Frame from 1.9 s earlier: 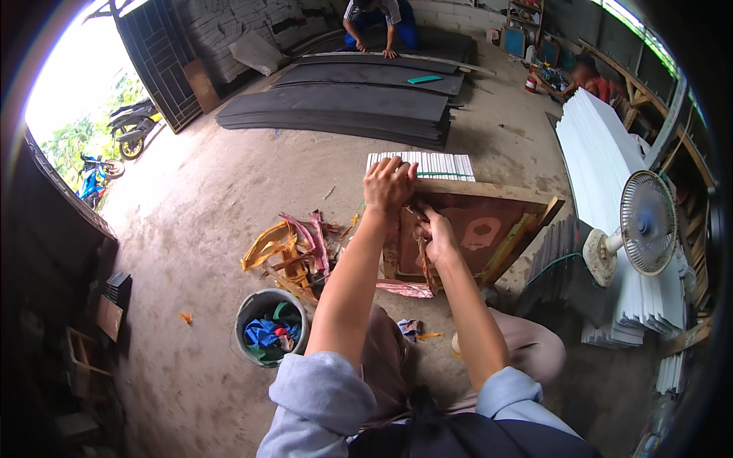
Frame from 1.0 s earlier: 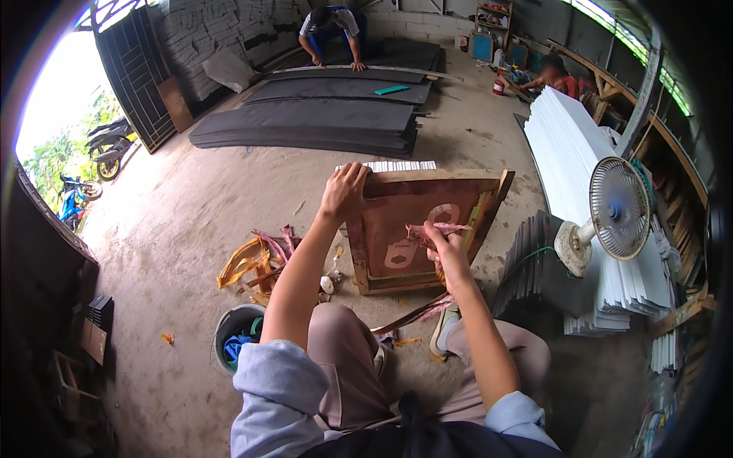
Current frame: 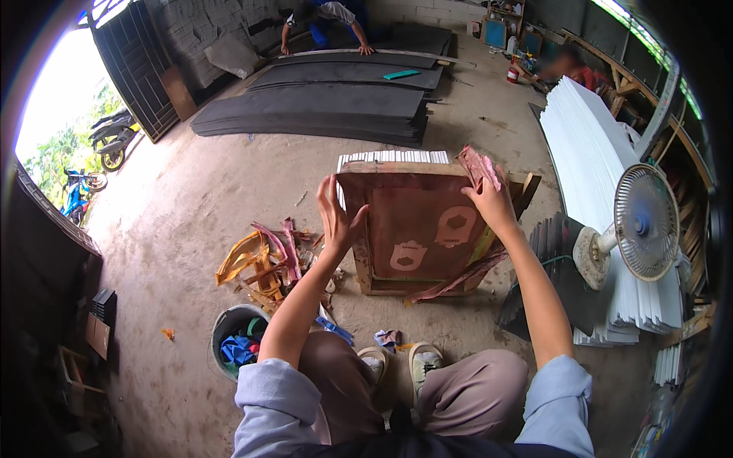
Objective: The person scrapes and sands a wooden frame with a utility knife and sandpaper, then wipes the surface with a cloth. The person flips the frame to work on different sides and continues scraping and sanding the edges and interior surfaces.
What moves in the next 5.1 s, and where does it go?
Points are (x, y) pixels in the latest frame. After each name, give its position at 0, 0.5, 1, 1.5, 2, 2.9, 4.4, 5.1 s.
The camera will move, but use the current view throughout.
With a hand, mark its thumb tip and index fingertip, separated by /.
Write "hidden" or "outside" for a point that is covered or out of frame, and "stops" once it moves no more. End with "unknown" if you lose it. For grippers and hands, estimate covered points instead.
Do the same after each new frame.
long pink-stained tape strip: (470, 275) (472, 242) (468, 242) (466, 249) (470, 220) (260, 227) (289, 253) (289, 253)
left hand: (368, 205)/(330, 176) (369, 203)/(358, 213) (378, 204)/(361, 197) (373, 233)/(363, 214) (407, 269)/(404, 264) (265, 251)/(250, 242) (375, 272)/(364, 274) (360, 289)/(363, 290)
right hand: (464, 189)/(476, 163) (463, 176)/(463, 173) (452, 181)/(452, 179) (451, 165)/(450, 155) (510, 100)/(510, 80) (330, 255)/(338, 255) (430, 306)/(429, 302) (370, 257)/(375, 245)

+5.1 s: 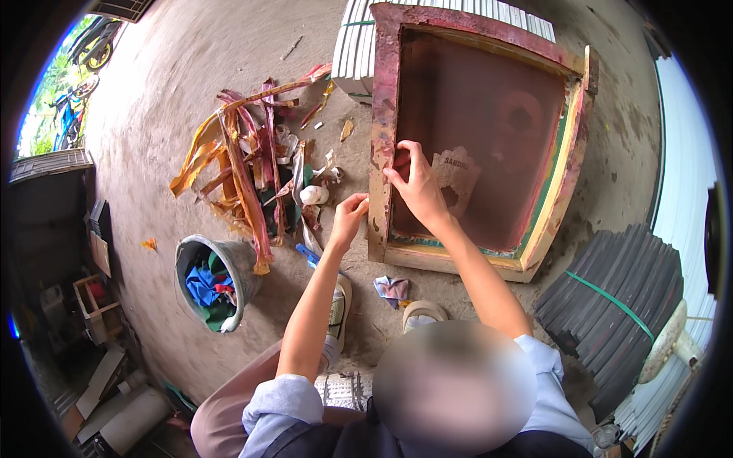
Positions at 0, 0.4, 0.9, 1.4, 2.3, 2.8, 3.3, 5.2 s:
left hand: (368, 198)/(374, 198) (371, 146)/(367, 141) (381, 140)/(375, 137) (382, 141)/(374, 136) (380, 141)/(378, 136) (378, 137)/(377, 135) (375, 137)/(375, 136) (370, 145)/(370, 144)
right hand: (387, 165)/(400, 145) (412, 113)/(421, 101) (417, 112)/(418, 107) (414, 110)/(418, 103) (426, 164)/(430, 158) (422, 168)/(429, 156) (430, 189)/(427, 171) (409, 67)/(409, 58)

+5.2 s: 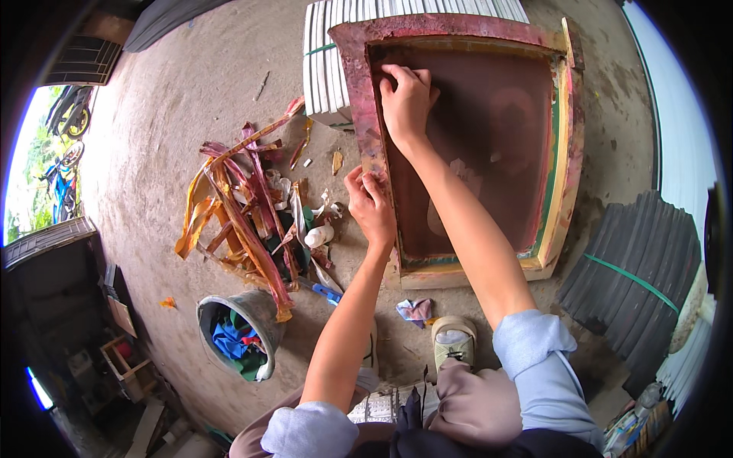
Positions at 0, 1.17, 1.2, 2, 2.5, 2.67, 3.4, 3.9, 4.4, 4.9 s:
wooden screen-printing frame: (467, 149) (463, 149) (463, 149) (472, 147) (472, 150) (472, 150) (482, 147) (472, 149) stops
left hand: (363, 173)/(363, 171) (365, 173)/(363, 171) (364, 173)/(364, 171) (366, 170)/(365, 167) (366, 173)/(365, 169) (366, 172)/(365, 168) (373, 171)/(373, 167) (368, 171)/(367, 167) (367, 173)/(365, 169) (389, 195)/(369, 168)
right hand: (384, 82)/(382, 73) (381, 73)/(386, 62) (381, 73)/(387, 62) (390, 65)/(390, 57) (381, 69)/(390, 67) (379, 67)/(390, 67) (395, 74)/(397, 59) (379, 68)/(392, 65) (399, 66)/(398, 64) (375, 178)/(383, 165)

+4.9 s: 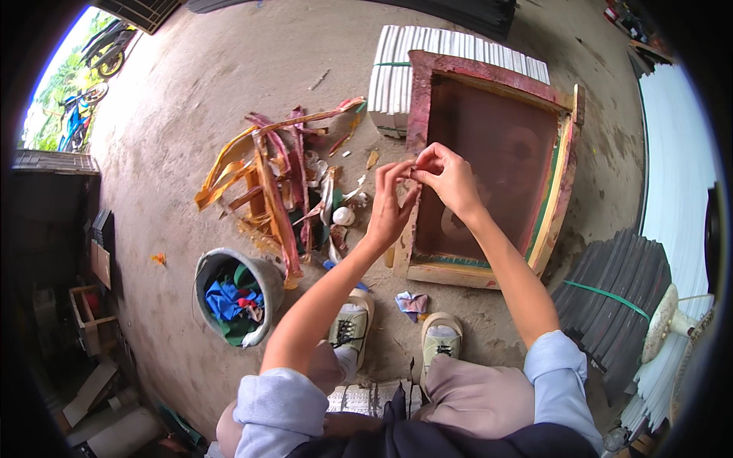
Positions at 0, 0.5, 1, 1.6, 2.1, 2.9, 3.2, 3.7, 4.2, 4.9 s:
wooden screen-printing frame: (490, 169) (490, 169) (490, 169) (490, 169) (490, 169) (479, 184) (483, 179) (482, 172) (481, 175) (483, 178)
blue utility knife: (334, 269) (334, 269) (351, 274) (351, 248) (499, 212) (514, 182) (483, 130) (454, 120) (450, 122) (445, 117)
left hand: (417, 190)/(409, 164) (247, 211)/(246, 199) (344, 258)/(345, 256) (342, 244)/(340, 222) (340, 235)/(336, 212) (421, 189)/(394, 169) (409, 144)/(381, 123) (411, 117)/(402, 100) stops
right hand: (411, 173)/(420, 165) (319, 202)/(305, 183) (378, 221)/(377, 213) (381, 256)/(382, 218) (493, 215)/(507, 199) (513, 167)/(507, 173) (480, 115)/(477, 123) (453, 103)/(451, 119) (447, 100)/(446, 119) (441, 94)/(442, 112)

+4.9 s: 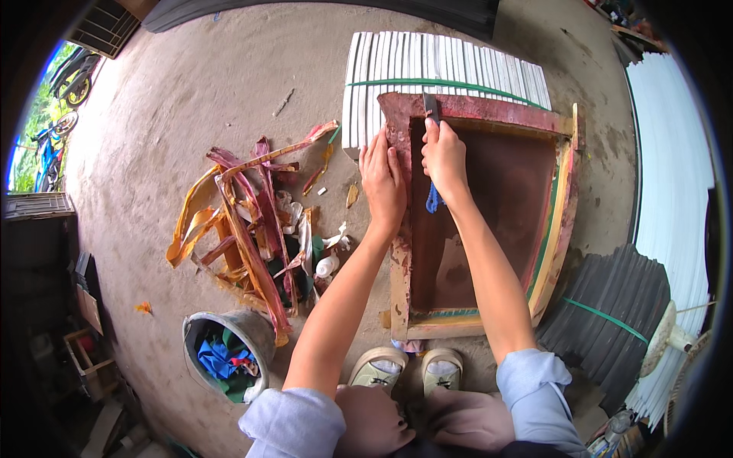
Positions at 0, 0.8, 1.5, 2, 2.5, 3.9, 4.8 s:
blue utility knife: (433, 149) (427, 147) (422, 143) (485, 116) (496, 94) (511, 155) (504, 153)
left hand: (392, 148)/(382, 127) (390, 150)/(382, 130) (392, 148)/(383, 129) (392, 151)/(382, 135) (408, 130)/(396, 111) (428, 122)/(361, 90) (422, 122)/(359, 95)
right hand: (425, 118)/(427, 139) (420, 120)/(423, 138) (416, 116)/(418, 134) (473, 91)/(480, 105) (473, 104)/(499, 97) (512, 135)/(509, 150) (505, 124)/(501, 145)

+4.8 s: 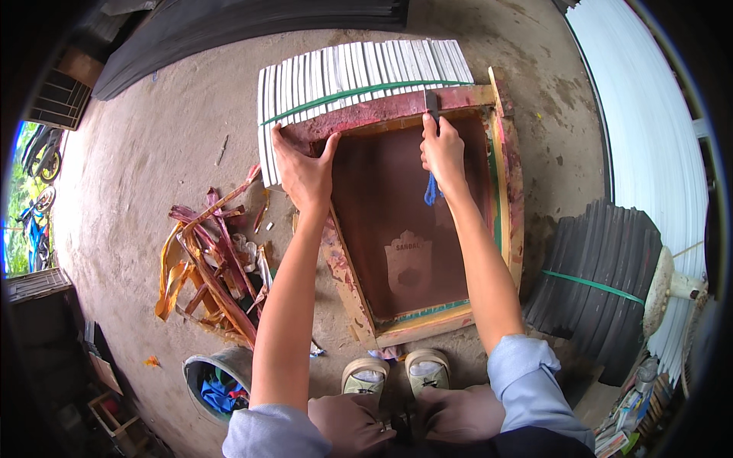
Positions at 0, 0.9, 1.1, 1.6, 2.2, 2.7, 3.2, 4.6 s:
blue utility knife: (432, 143) (418, 155) (413, 155) (410, 154) (406, 165) (402, 151) (403, 165) (427, 76)
left hand: (336, 138)/(271, 132) (339, 135)/(276, 128) (340, 133)/(276, 127) (340, 131)/(276, 126) (340, 135)/(276, 130) (342, 133)/(277, 127) (340, 136)/(271, 130) (284, 149)/(275, 139)
right hand: (424, 113)/(427, 136) (407, 126)/(414, 145) (402, 129)/(410, 148) (399, 122)/(405, 145) (394, 133)/(400, 155) (391, 116)/(396, 139) (390, 136)/(393, 156) (409, 79)/(429, 74)

